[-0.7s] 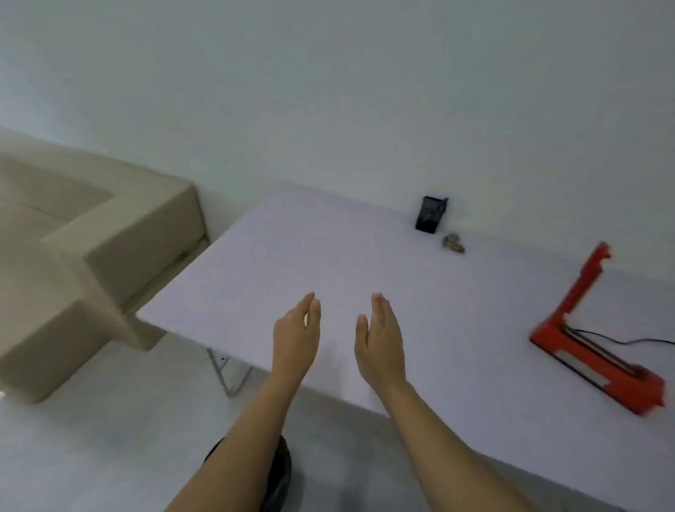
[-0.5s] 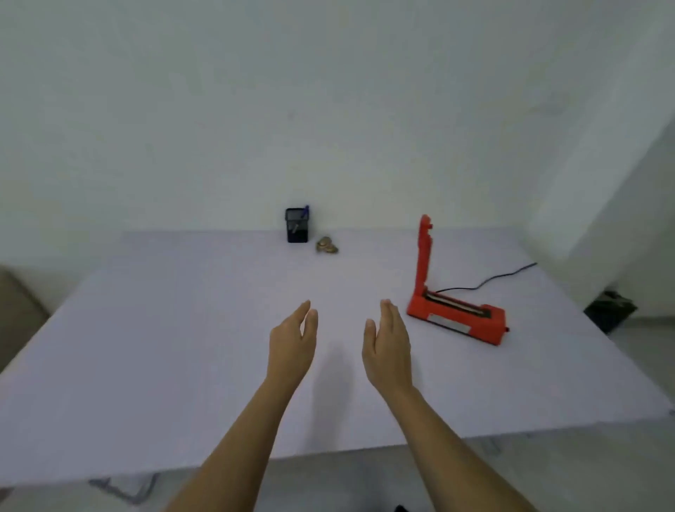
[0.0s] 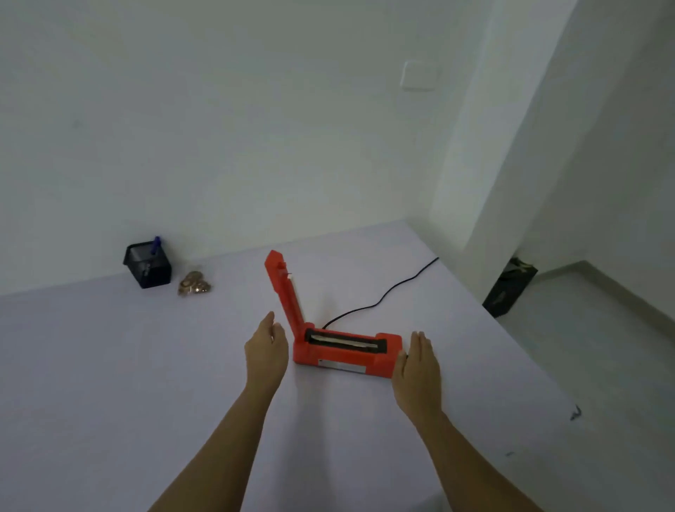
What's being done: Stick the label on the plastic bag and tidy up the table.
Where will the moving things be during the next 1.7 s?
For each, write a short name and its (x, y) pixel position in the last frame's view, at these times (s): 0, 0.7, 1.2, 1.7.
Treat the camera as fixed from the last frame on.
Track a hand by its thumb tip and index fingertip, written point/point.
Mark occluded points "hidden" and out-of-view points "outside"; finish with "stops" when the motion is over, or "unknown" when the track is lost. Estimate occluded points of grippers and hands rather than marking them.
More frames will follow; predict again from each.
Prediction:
red heat sealer: (346, 349) (353, 349) (348, 338) (325, 276)
left hand: (275, 327)/(268, 311) (326, 342)/(334, 327) (299, 316)/(305, 330) (283, 257)/(288, 274)
right hand: (403, 351)/(417, 333) (391, 380)/(400, 344) (381, 349)/(394, 328) (352, 273)/(360, 257)

